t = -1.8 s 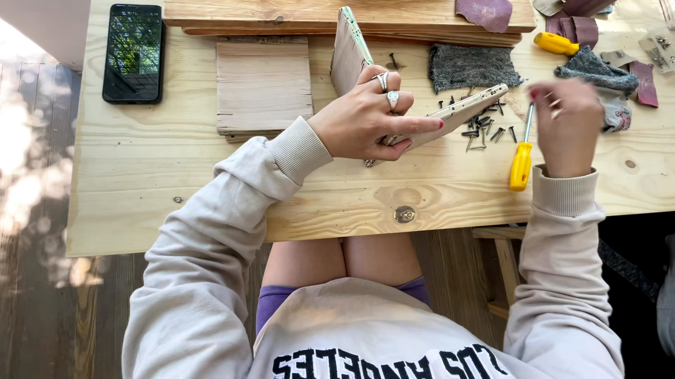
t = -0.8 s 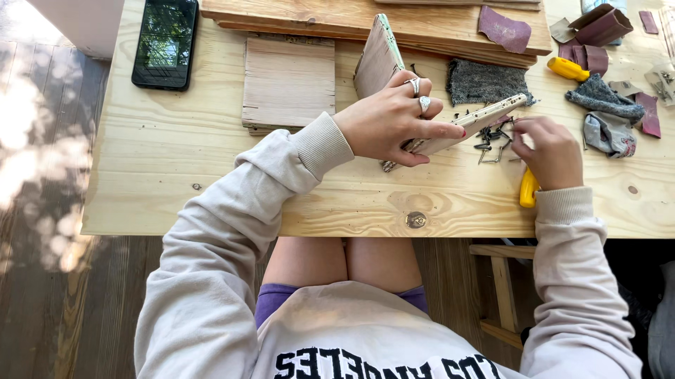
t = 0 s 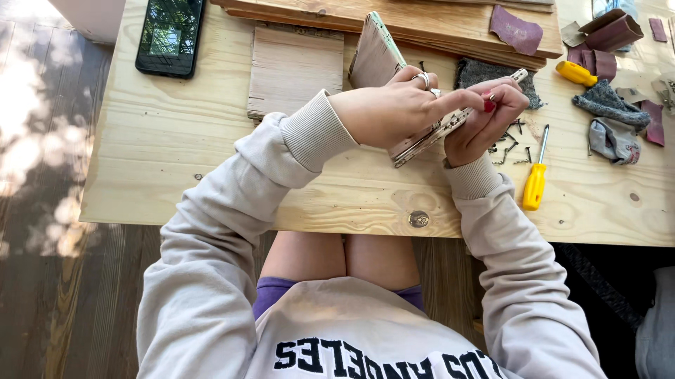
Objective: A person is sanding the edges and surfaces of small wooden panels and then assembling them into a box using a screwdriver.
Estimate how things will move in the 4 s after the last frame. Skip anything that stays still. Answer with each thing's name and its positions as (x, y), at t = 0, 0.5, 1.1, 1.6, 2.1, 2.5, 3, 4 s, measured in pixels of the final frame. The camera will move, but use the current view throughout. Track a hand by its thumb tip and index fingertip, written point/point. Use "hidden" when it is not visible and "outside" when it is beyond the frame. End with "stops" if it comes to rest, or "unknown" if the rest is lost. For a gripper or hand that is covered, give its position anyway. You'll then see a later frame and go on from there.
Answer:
small metal screw: (491, 97) (493, 93) (503, 86) (496, 86) (497, 90) (470, 116) (443, 142) (443, 135)
left hand: (415, 119)/(475, 103) (414, 108)/(470, 108) (430, 111)/(466, 121) (404, 107)/(475, 110) (412, 105)/(474, 111) (430, 118)/(456, 128) (425, 150)/(455, 124) (419, 138)/(486, 78)
right hand: (496, 100)/(487, 105) (497, 96)/(488, 97) (507, 90)/(494, 98) (500, 91)/(487, 96) (498, 93)/(489, 95) (504, 89)/(498, 88) (454, 141)/(456, 143) (440, 142)/(453, 113)

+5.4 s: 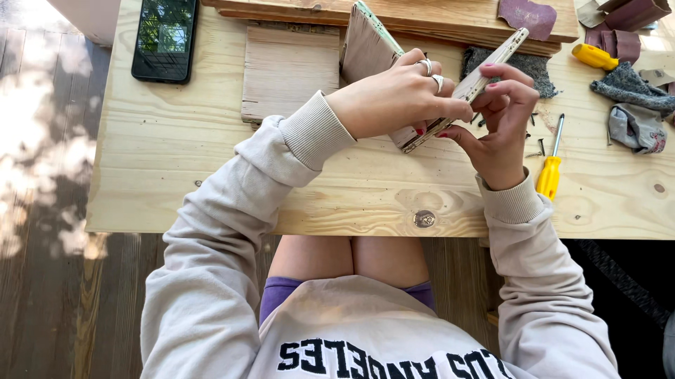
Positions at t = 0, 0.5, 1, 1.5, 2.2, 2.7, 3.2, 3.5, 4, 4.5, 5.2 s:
long yellow-handled screwdriver: (553, 162) (558, 163) (518, 184) (506, 185) (503, 192) (500, 192) (494, 200) (498, 201) (510, 199) (484, 138) (474, 137)
left hand: (440, 114)/(465, 117) (419, 115)/(462, 115) (420, 117)/(458, 117) (444, 107)/(467, 106) (448, 106)/(484, 101) (454, 109)/(479, 104) (448, 104)/(473, 105) (448, 106)/(472, 106) (442, 103)/(472, 107) (445, 114)/(471, 106) (443, 109)/(474, 105)
right hand: (442, 132)/(493, 93) (548, 169)/(567, 149) (520, 186)/(534, 184) (508, 188)/(517, 185) (507, 205)/(498, 203) (491, 205)/(504, 186) (492, 205)/(484, 191) (499, 202)/(468, 192) (504, 193)/(506, 171) (453, 122)/(465, 130) (435, 132)/(485, 108)

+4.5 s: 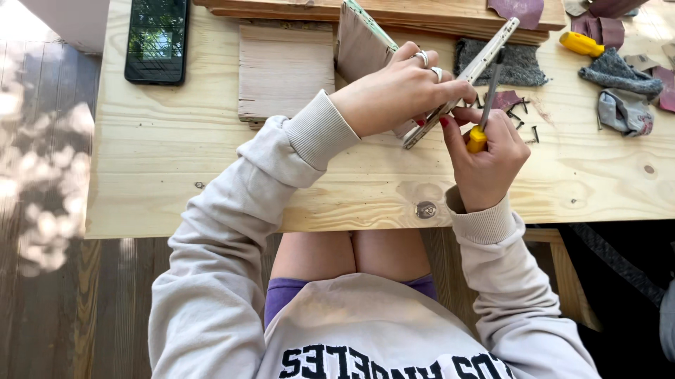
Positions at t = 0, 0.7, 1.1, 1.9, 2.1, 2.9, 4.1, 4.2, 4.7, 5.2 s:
joined wooden box panels: (412, 78) (413, 78) (413, 74) (425, 79) (426, 78) (414, 74) stops
long yellow-handled screwdriver: (481, 126) (470, 127) (438, 139) (474, 159) (471, 140) (498, 175) (488, 181) (489, 182) (486, 181) (484, 185)
left hand: (441, 105)/(465, 96) (438, 101)/(469, 95) (424, 131)/(468, 87) (430, 133)/(457, 106) (441, 127)/(470, 96) (432, 143)/(475, 92) (424, 134)/(467, 96) stops
right hand: (449, 112)/(462, 119) (430, 125)/(478, 98) (412, 143)/(450, 94) (448, 136)/(460, 129) (448, 120)/(462, 110) (494, 202)/(479, 157) (495, 195)/(487, 175) (494, 196)/(489, 176) (493, 193)/(493, 167) (506, 202)/(466, 172)

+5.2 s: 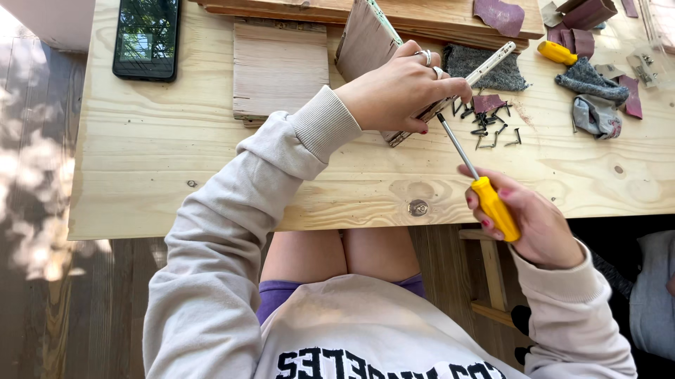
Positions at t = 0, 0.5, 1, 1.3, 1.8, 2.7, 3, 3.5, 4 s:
long yellow-handled screwdriver: (479, 182) (490, 167) (489, 170) (489, 168) (490, 166) (492, 102) (465, 117) (478, 102) (504, 130)
left hand: (422, 132)/(467, 95) (420, 131)/(461, 89) (423, 129)/(462, 93) (421, 130)/(462, 92) (422, 131)/(462, 93) (427, 120)/(458, 93) (436, 113)/(461, 93) (439, 114)/(460, 92) (424, 121)/(464, 95)
right hand: (500, 198)/(461, 171) (543, 190)/(508, 173) (523, 209)/(535, 164) (494, 182)/(508, 175) (494, 181)/(509, 163) (437, 103)/(463, 119) (436, 107)/(454, 119) (437, 114)/(459, 121) (454, 131)/(467, 134)

